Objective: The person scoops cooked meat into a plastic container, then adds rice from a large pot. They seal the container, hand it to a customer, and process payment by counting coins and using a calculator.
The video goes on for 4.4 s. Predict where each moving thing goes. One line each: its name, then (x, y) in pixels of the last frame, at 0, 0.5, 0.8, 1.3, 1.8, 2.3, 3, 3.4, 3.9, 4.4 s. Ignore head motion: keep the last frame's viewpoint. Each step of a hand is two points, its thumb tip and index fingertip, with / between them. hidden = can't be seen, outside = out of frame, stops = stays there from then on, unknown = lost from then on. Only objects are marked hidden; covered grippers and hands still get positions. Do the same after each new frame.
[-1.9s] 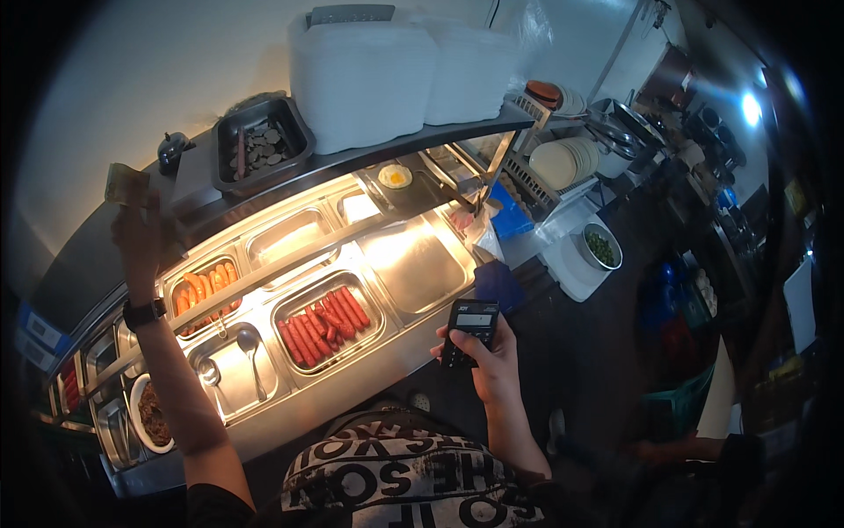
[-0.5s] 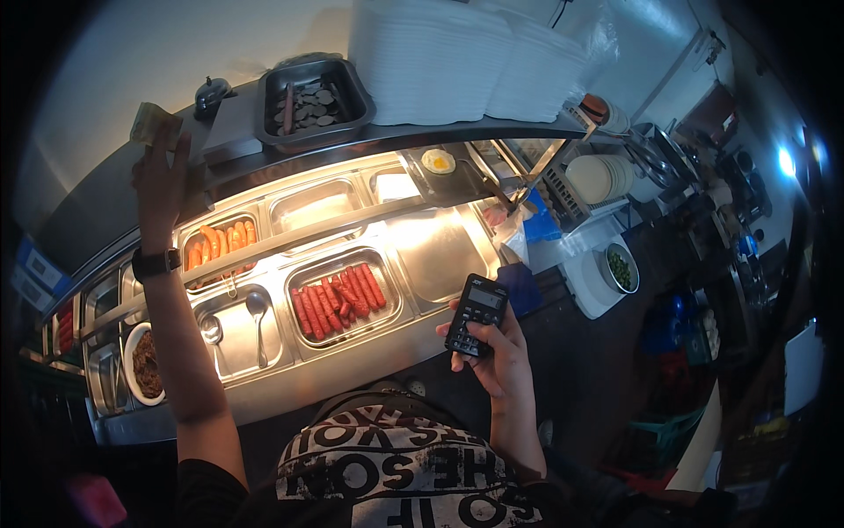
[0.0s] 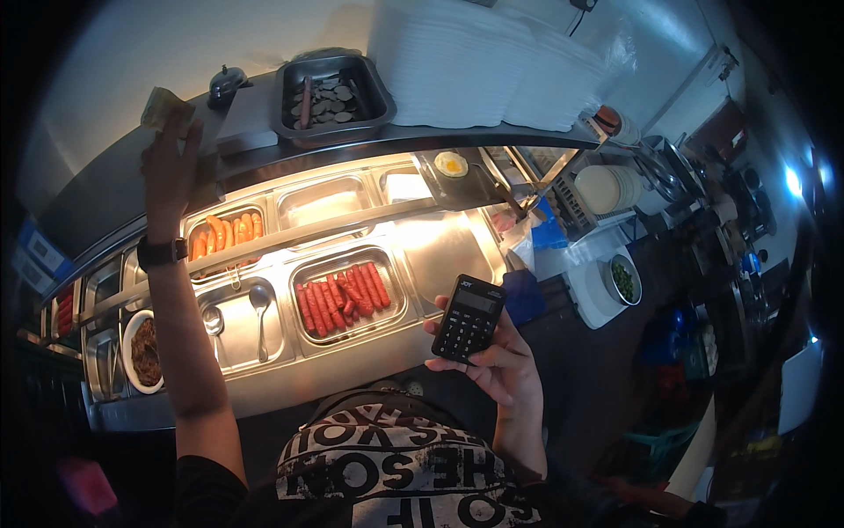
black calculator: (468, 321) (470, 323) (468, 322) (467, 325) (473, 326) (467, 325) (486, 337) (482, 340) (481, 329) (483, 329)
right hand: (477, 361)/(471, 283) (452, 351)/(468, 286) (462, 352)/(466, 286) (471, 373)/(475, 278) (451, 368)/(477, 279) (473, 378)/(475, 280) (472, 339)/(480, 310) (472, 338)/(475, 311) (483, 337)/(482, 299) (474, 350)/(483, 297)

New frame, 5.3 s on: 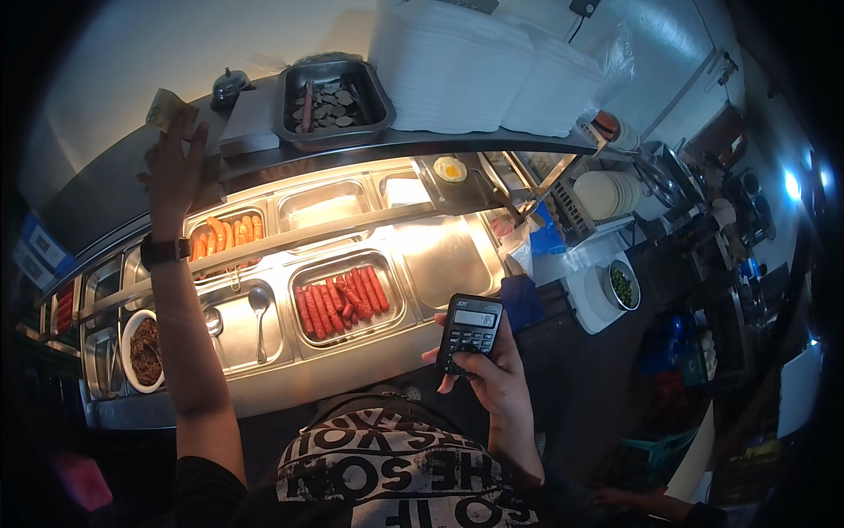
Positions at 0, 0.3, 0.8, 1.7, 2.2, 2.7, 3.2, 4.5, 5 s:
black calculator: (470, 335) (464, 333) (457, 332) (475, 343) (469, 335) (474, 333) (480, 333) (236, 99) (246, 122)
folded yellow banknotes: (173, 114) (173, 114) (172, 114) (173, 117) (174, 114) (173, 113) (172, 113) (156, 132) (157, 129)
right hand: (459, 361)/(468, 299) (461, 366)/(466, 296) (465, 378)/(465, 290) (463, 377)/(482, 296) (476, 387)/(485, 287) (470, 381)/(488, 287) (465, 366)/(491, 289) (225, 133)/(255, 68) (398, 88)/(407, 81)

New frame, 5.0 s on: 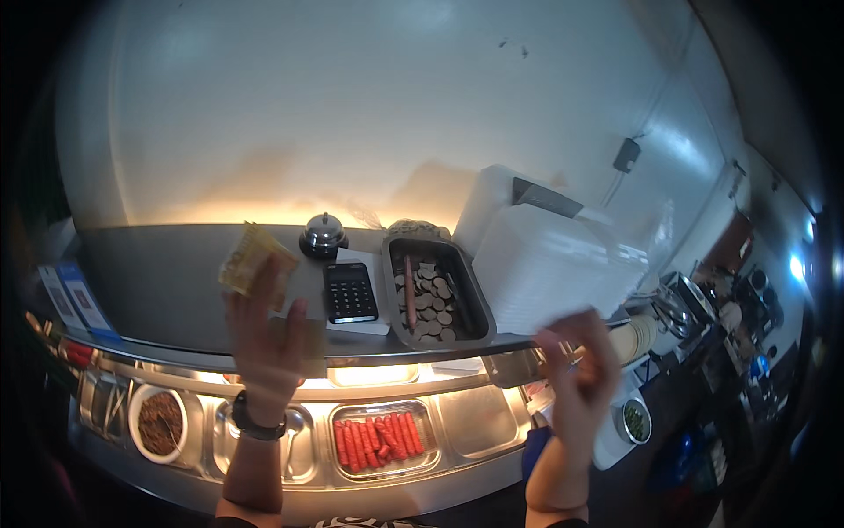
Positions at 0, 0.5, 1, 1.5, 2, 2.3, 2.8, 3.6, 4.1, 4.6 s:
folded yellow banknotes: (259, 265) (237, 262) (247, 286) (241, 300) (243, 309) (250, 307) (249, 309) (250, 310) (246, 309) (240, 315)
black pen: hidden (465, 300) (465, 300) (465, 300) (465, 300) (465, 300) (443, 268) (432, 283) (418, 297) (418, 297)
left hand: (296, 303)/(274, 261) (264, 297)/(243, 262) (282, 326)/(262, 284) (277, 343)/(249, 299) (280, 354)/(253, 310) (283, 350)/(258, 305) (278, 348)/(254, 304) (281, 353)/(259, 309) (276, 347)/(251, 306) (268, 354)/(241, 312)
right hand: (534, 342)/(540, 336) (520, 346)/(514, 337) (435, 294)/(425, 268) (448, 243)/(443, 225) (468, 310)/(451, 286) (476, 285)/(456, 263) (470, 296)/(445, 270) (447, 313)/(465, 312) (451, 279)/(446, 273) (468, 350)/(465, 322)

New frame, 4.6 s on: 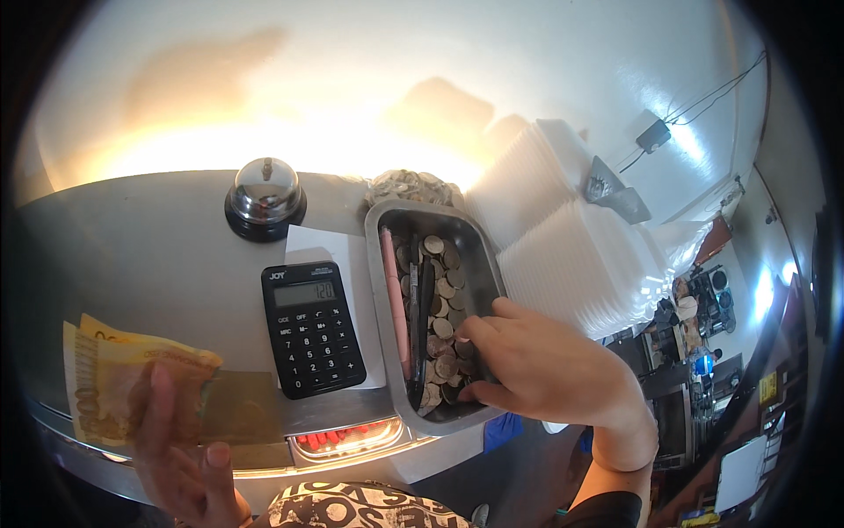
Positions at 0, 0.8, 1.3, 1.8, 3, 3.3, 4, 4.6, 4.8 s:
folded yellow banknotes: (140, 383) (149, 383) (156, 376) (155, 379) (130, 387) (128, 388) (137, 367) (170, 324) (162, 327)
pink pen: (396, 302) (396, 302) (396, 302) (396, 302) (396, 302) (462, 304) (457, 318) stops
black pen: (422, 331) (422, 331) (422, 331) (422, 331) (442, 340) (469, 367) (486, 323) hidden hidden
left hand: (198, 444)/(141, 370) (206, 444)/(152, 368) (219, 448)/(171, 371) (219, 448)/(172, 372) (190, 445)/(142, 369) (188, 447)/(137, 369) (200, 429)/(153, 355) (238, 378)/(197, 314) (239, 379)/(194, 315)
right hand: (476, 388)/(474, 345) (477, 306)/(459, 315) (500, 275)/(468, 286) (522, 259)/(498, 303) (470, 333)/(455, 306) (465, 322)/(452, 293) (562, 482)/(548, 462) (444, 312)/(439, 292) (411, 271)/(418, 247)

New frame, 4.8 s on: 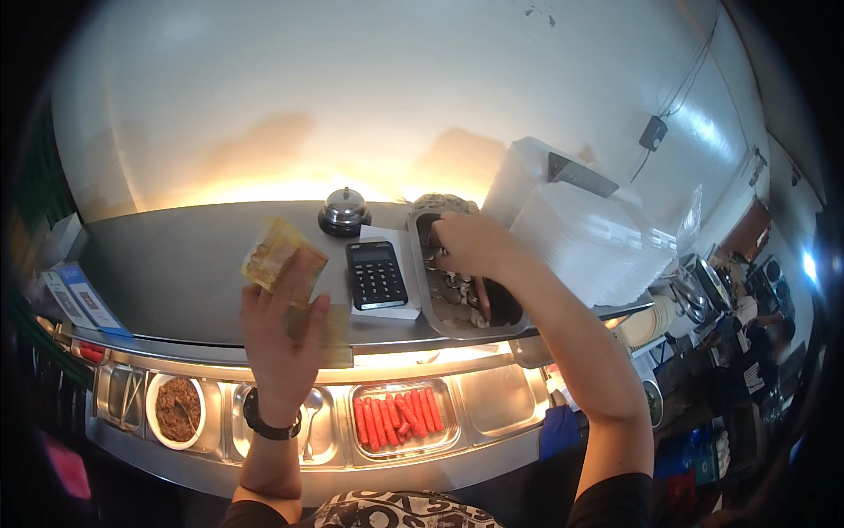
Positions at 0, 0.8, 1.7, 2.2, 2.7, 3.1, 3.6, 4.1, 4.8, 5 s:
folded yellow banknotes: (283, 260) (294, 258) (296, 261) (291, 261) (295, 261) (296, 261) (291, 263) (286, 273) (279, 285) (277, 289)
handful of coins: hidden hidden (489, 245) (457, 266) (447, 259) (447, 252) (471, 245) (476, 238) (460, 272) (461, 282)
left hand: (324, 301)/(305, 253) (329, 299)/(315, 254) (331, 302)/(315, 258) (328, 300)/(309, 256) (327, 304)/(315, 259) (328, 305)/(316, 259) (327, 306)/(312, 261) (321, 317)/(304, 270) (313, 328)/(297, 282) (310, 332)/(294, 286)
right hand: (444, 260)/(448, 245) (443, 258)/(451, 254) (470, 211)/(472, 234) (445, 234)/(441, 252) (448, 246)/(426, 239) (468, 254)/(442, 230) (478, 222)/(455, 224) (459, 214)/(442, 228) (457, 284)/(454, 283) (470, 310)/(459, 283)

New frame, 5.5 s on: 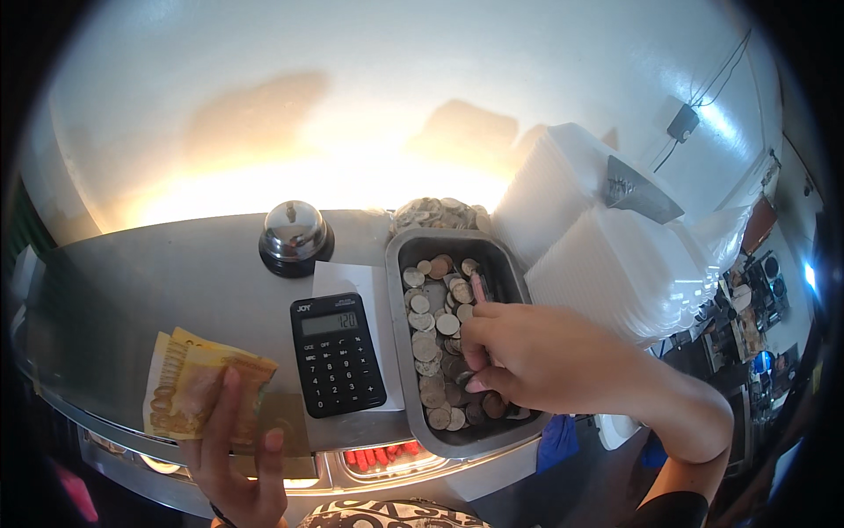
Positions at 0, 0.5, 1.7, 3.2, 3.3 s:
folded yellow banknotes: (208, 387) (207, 391) (198, 390) (247, 341) (247, 339)
handful of coins: (468, 379) hidden (451, 395) (476, 332) (478, 330)
left hand: (260, 434)/(217, 379) (263, 437)/(220, 381) (283, 446)/(207, 380) (306, 401)/(260, 343) (306, 401)/(262, 344)
right hand: (481, 384)/(487, 365) (446, 404)/(449, 381) (468, 410)/(463, 387) (490, 330)/(465, 312) (489, 326)/(465, 312)

